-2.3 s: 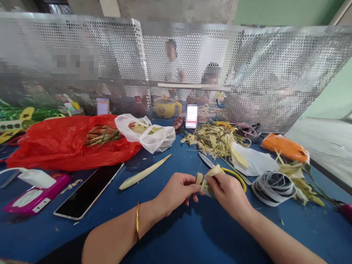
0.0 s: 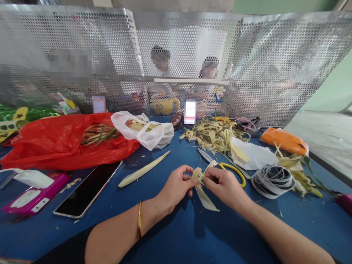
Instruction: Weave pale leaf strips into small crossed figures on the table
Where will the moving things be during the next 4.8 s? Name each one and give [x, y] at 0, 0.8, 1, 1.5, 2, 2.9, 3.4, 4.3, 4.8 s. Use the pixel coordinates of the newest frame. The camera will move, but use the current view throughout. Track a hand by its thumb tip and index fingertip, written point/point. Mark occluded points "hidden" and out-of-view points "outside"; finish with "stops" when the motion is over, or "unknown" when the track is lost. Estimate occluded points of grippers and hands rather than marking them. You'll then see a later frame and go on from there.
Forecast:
woven pale leaf strips: [199, 180] [206, 193] [207, 192] [206, 192] [195, 173] [194, 171] [197, 172] stops
left hand: [202, 181]/[196, 176] [207, 198]/[207, 207] [208, 198]/[206, 209] [214, 201]/[198, 207] [204, 175]/[203, 184] [204, 173]/[199, 183] [206, 175]/[204, 180] [205, 172]/[201, 177] [203, 171]/[197, 173]
right hand: [206, 180]/[212, 187] [201, 174]/[208, 184] [209, 163]/[213, 173] [209, 166]/[209, 173] [216, 158]/[215, 162] [194, 199]/[190, 195] [200, 192]/[196, 196] [193, 229]/[186, 224] [202, 179]/[204, 188]

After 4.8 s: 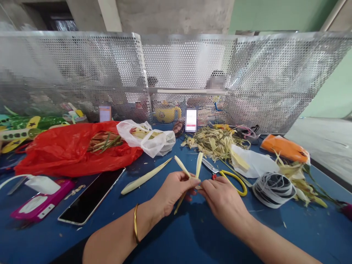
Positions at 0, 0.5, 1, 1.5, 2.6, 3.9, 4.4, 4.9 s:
woven pale leaf strips: [196, 180] [194, 181] [201, 194] [198, 195] [206, 207] [209, 166] [206, 172] [200, 176]
left hand: [203, 178]/[198, 180] [198, 172]/[197, 182] [207, 193]/[205, 199] [206, 182]/[204, 199] [216, 205]/[211, 220] [217, 169]/[216, 170] [216, 174]/[211, 174] [203, 175]/[204, 177]
right hand: [202, 186]/[204, 195] [206, 182]/[210, 195] [205, 176]/[207, 186] [217, 167]/[216, 157] [205, 176]/[208, 185] [207, 186]/[200, 181] [205, 199]/[202, 206] [208, 193]/[203, 181]

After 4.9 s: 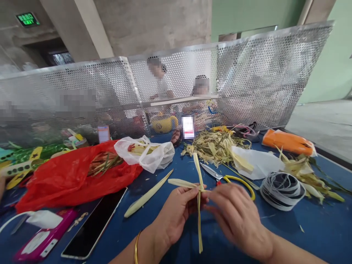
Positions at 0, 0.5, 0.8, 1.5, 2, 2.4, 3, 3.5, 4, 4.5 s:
woven pale leaf strips: [201, 188] [197, 194] [196, 193] [207, 209] [200, 198] [205, 188] [204, 201] [200, 192] [207, 203] [196, 193]
left hand: [203, 187]/[206, 188] [205, 192]/[203, 195] [201, 186]/[202, 195] [214, 208]/[215, 217] [202, 195]/[205, 203] [199, 193]/[210, 186] [208, 196]/[209, 195] [201, 189]/[203, 190] [210, 201]/[215, 208] [199, 188]/[203, 191]
right hand: [210, 206]/[204, 193] [205, 206]/[216, 221] [206, 206]/[216, 223] [204, 193]/[210, 200] [203, 203]/[211, 216] [210, 189]/[211, 198] [206, 195]/[210, 199] [204, 196]/[203, 196] [204, 201]/[213, 216] [202, 197]/[210, 209]

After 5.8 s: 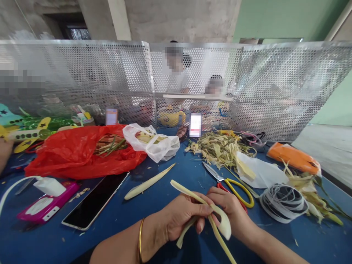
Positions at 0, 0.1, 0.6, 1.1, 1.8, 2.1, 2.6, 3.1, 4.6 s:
woven pale leaf strips: [209, 207] [209, 203] [199, 194] [208, 221] [201, 193] stops
left hand: [216, 211]/[216, 213] [215, 202]/[215, 210] [204, 188]/[204, 201] [213, 221]/[203, 236] [207, 184]/[208, 198] [206, 191]/[210, 195] [205, 194]/[209, 193] [214, 197]/[213, 201] [211, 196]/[207, 194]
right hand: [204, 202]/[208, 218] [204, 201]/[207, 216] [215, 179]/[215, 188] [205, 198]/[210, 208] [211, 206]/[205, 209] [211, 206]/[206, 209] [208, 206]/[203, 209] [199, 221]/[196, 222] [213, 198]/[206, 199]

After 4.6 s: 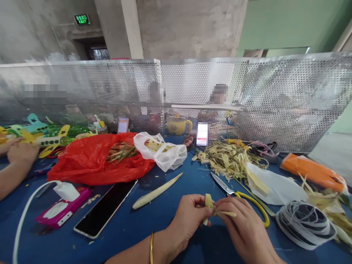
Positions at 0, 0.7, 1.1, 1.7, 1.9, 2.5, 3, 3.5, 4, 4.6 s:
woven pale leaf strips: [211, 208] [216, 209] [208, 203] [207, 202] [208, 204] [214, 208] [212, 209] [212, 209] [213, 212] [216, 215]
left hand: [221, 210]/[216, 207] [225, 211]/[222, 211] [215, 203]/[214, 201] [209, 199]/[203, 195] [210, 204]/[206, 198] [218, 210]/[210, 205] [215, 211]/[209, 207] [214, 210]/[210, 207] [219, 213]/[211, 209] [219, 217]/[224, 221]
right hand: [223, 212]/[216, 214] [219, 205]/[224, 215] [216, 217]/[216, 226] [221, 212]/[213, 210] [222, 236]/[208, 199] [218, 202]/[221, 214] [217, 203]/[218, 213] [220, 208]/[222, 221] [218, 209]/[220, 215] [219, 210]/[217, 213]

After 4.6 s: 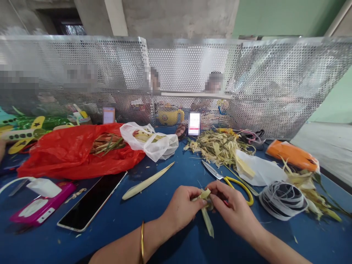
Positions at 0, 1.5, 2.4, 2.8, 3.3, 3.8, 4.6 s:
woven pale leaf strips: [206, 199] [216, 215] [201, 189] stops
left hand: [209, 201]/[213, 204] [222, 220]/[219, 230] [212, 194]/[206, 201] [211, 192]/[206, 199] [210, 191]/[209, 195] [203, 185]/[203, 183] [208, 185]/[204, 194]
right hand: [209, 194]/[206, 197] [214, 180]/[217, 189] [218, 179]/[217, 176] [199, 214]/[194, 211] [208, 220]/[200, 222] [208, 196]/[208, 184] [211, 184]/[209, 190]

